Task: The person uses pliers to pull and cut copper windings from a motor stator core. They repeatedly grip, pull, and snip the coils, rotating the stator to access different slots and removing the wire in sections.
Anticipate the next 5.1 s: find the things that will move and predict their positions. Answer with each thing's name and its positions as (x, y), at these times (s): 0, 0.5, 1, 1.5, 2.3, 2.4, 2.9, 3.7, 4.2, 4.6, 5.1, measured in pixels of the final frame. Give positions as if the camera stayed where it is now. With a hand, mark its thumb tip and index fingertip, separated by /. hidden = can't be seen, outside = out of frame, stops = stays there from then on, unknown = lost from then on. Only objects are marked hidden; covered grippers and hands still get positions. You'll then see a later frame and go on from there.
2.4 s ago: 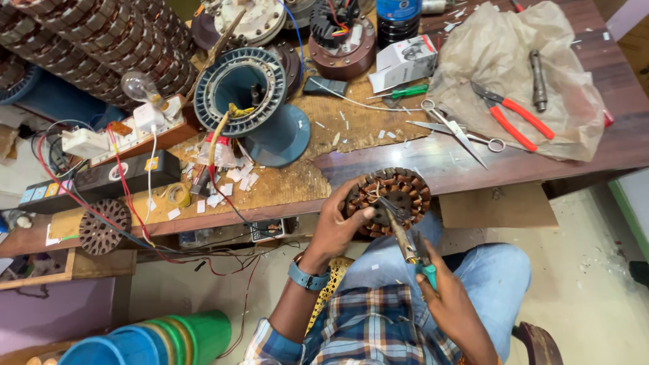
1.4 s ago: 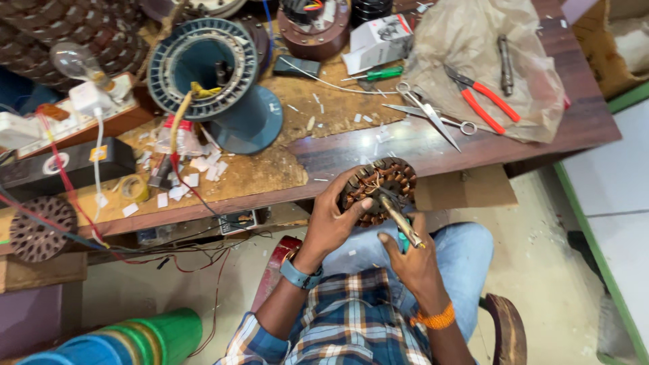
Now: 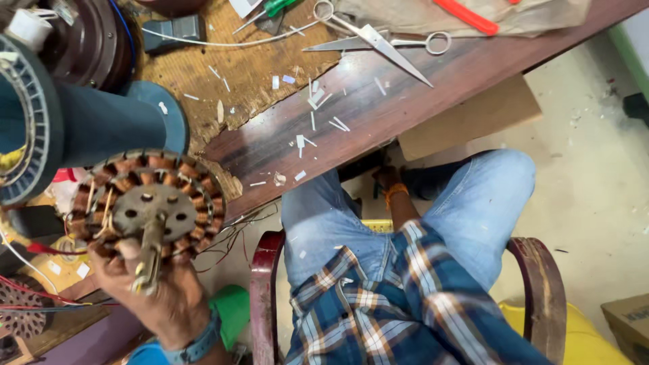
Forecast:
copper-wound stator with shaft: (150, 211) (179, 187) (259, 145) (248, 140) (274, 123) (282, 119) (243, 132) (258, 135) (273, 139) (267, 142) (275, 132)
teal-handled pliers: hidden (373, 186) (430, 198) (228, 38) stops
red-handled cutting pliers: (469, 8) (469, 8) (469, 8) outside outside (530, 21) (366, 187) (382, 177) (371, 193) (352, 202) (348, 193)
left hand: (122, 248)/(112, 223) (145, 213)/(142, 191) (217, 129)/(232, 114) (201, 118)/(228, 106) (261, 80)/(268, 59) (269, 70)/(276, 49) (304, 243)/(301, 208) (293, 138)/(215, 92) (279, 121)/(250, 77) (273, 105)/(266, 85) (285, 102)/(277, 76)
right hand: (358, 162)/(369, 157) (349, 155)/(343, 135) (406, 209)/(411, 165) outside outside outside (395, 176)/(377, 161) (400, 203)/(390, 179) (393, 210)/(376, 193) (372, 210)/(354, 204) (368, 200)/(351, 199)

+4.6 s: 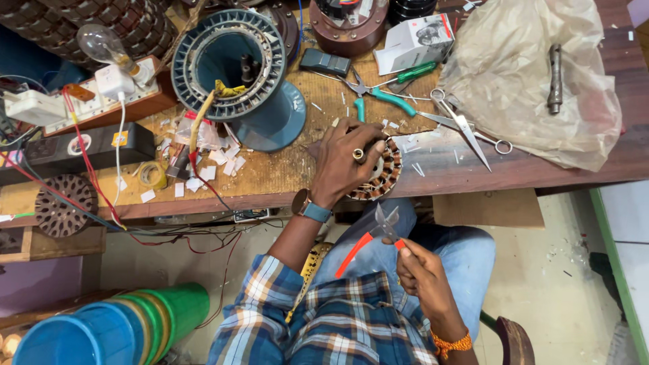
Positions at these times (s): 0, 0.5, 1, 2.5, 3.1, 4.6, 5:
red-handled cutting pliers: (382, 239) (380, 232) (378, 233) (379, 240) (397, 249) (379, 224) (379, 224)
left hand: (382, 145)/(380, 132) (387, 147)/(388, 129) (384, 152)/(386, 141) (390, 155)/(397, 143) (371, 248)/(387, 265) (382, 165)/(373, 136) (378, 160)/(373, 137)
right hand: (403, 249)/(386, 241) (401, 242)/(382, 237) (399, 244)/(382, 237) (368, 235)/(363, 235) (411, 240)/(402, 234) (406, 243)/(395, 231) (404, 242)/(391, 232)

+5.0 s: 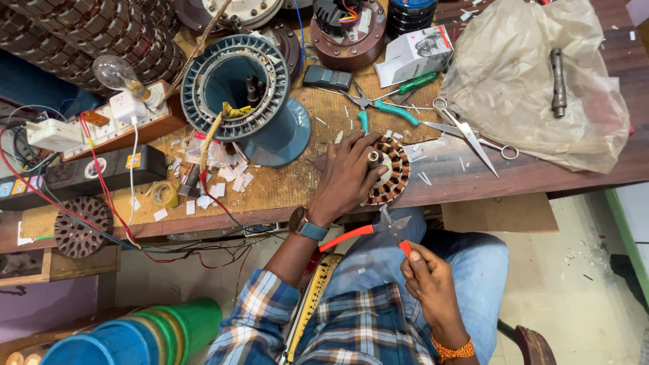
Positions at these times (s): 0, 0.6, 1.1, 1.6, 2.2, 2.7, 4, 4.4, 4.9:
copper-wound stator with shaft: (377, 169) (376, 172) (379, 176) (378, 175) (378, 175) (374, 166) (362, 169) (367, 172) (359, 167)
red-handled cutting pliers: (387, 235) (380, 228) (377, 226) (373, 229) (366, 240) (397, 249) (375, 228) stops
left hand: (384, 172)/(377, 149) (381, 173)/(372, 162) (383, 179)/(375, 169) (328, 259)/(317, 236) (371, 211)/(358, 151) (391, 164)/(386, 129) (378, 183)/(371, 124) (375, 167)/(379, 142) (343, 220)/(330, 206)
right hand: (413, 252)/(400, 243) (404, 244)/(393, 232) (387, 245)/(386, 222) (382, 261)/(368, 230) (353, 242)/(348, 243) (383, 246)/(387, 235) (393, 245)/(387, 225) (395, 244)/(391, 226) (384, 250)/(386, 231)

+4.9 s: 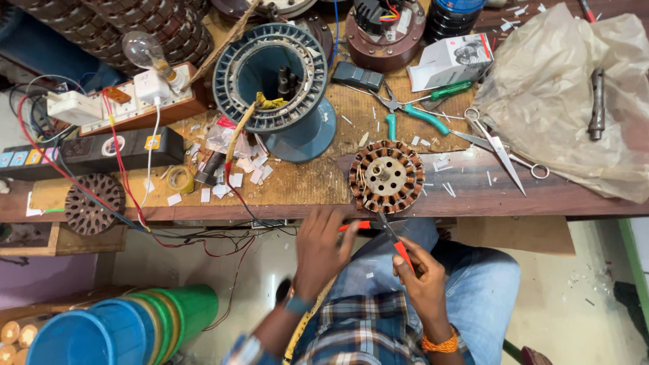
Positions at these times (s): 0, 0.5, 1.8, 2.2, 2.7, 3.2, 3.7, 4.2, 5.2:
red-handled cutting pliers: (385, 232) (382, 234) (391, 252) (389, 245) (388, 250) (389, 252) (435, 258) (431, 253) (395, 230)
left hand: (359, 225)/(348, 208) (367, 274)/(357, 263) (396, 173)/(407, 153) (395, 175)/(408, 155) (394, 177)/(408, 156) (400, 175)/(410, 157) (402, 184)/(384, 148) (413, 245)/(413, 258) (401, 172)/(412, 144)
right hand: (395, 258)/(399, 239) (383, 242)/(355, 241) (387, 256)/(371, 253) (394, 258)/(383, 249) (382, 261)/(368, 253) (376, 258)/(371, 250) (424, 254)/(412, 247) (437, 266)/(431, 238) (422, 255)/(410, 238)

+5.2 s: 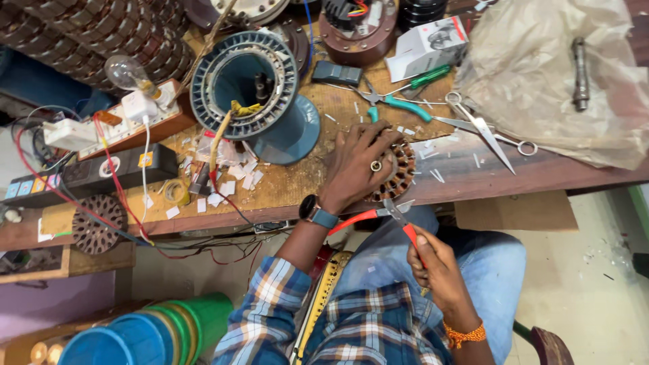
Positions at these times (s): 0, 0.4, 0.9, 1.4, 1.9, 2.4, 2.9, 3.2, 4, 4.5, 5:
copper-wound stator with shaft: (382, 168) (382, 168) (382, 169) (383, 166) (377, 157) (377, 157) (377, 154) (375, 157) (378, 161) (379, 159) (374, 156)
red-handled cutting pliers: (391, 220) (402, 233) (397, 234) (394, 222) (385, 216) (376, 225) (382, 241) (412, 243) (382, 215) (384, 213) (390, 219)
left hand: (389, 162)/(397, 133) (381, 159)/(395, 131) (384, 160)/(398, 134) (387, 161)/(407, 134) (350, 248)/(344, 244) (369, 274)/(359, 265) (381, 151)/(369, 116) (372, 214)/(369, 210) (388, 174)/(385, 123) (384, 152)/(382, 120) (358, 257)/(351, 237)
right hand: (421, 242)/(408, 227) (427, 246)/(409, 243) (423, 239)/(401, 242) (405, 231)/(404, 228) (395, 235)/(393, 213) (378, 226)/(352, 228) (380, 243)/(387, 231) (416, 255)/(410, 250) (400, 229)/(392, 217) (398, 228)/(399, 215) (403, 237)/(402, 212)

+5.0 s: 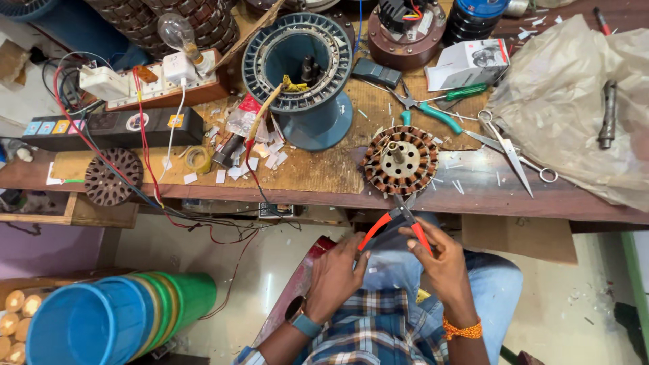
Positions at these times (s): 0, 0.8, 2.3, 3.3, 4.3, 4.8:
red-handled cutting pliers: (401, 223) (392, 228) (394, 217) (386, 226) (443, 237) (421, 216)
left hand: (365, 254)/(360, 234) (371, 237)/(371, 224) (422, 152)/(419, 134) (371, 223)/(364, 195) (416, 257)/(413, 277) (411, 161)/(401, 128)
right hand: (410, 243)/(412, 219) (375, 221)/(376, 228) (416, 228)/(406, 216) (382, 224)/(364, 229) (457, 247)/(449, 237) (443, 233)/(434, 218)

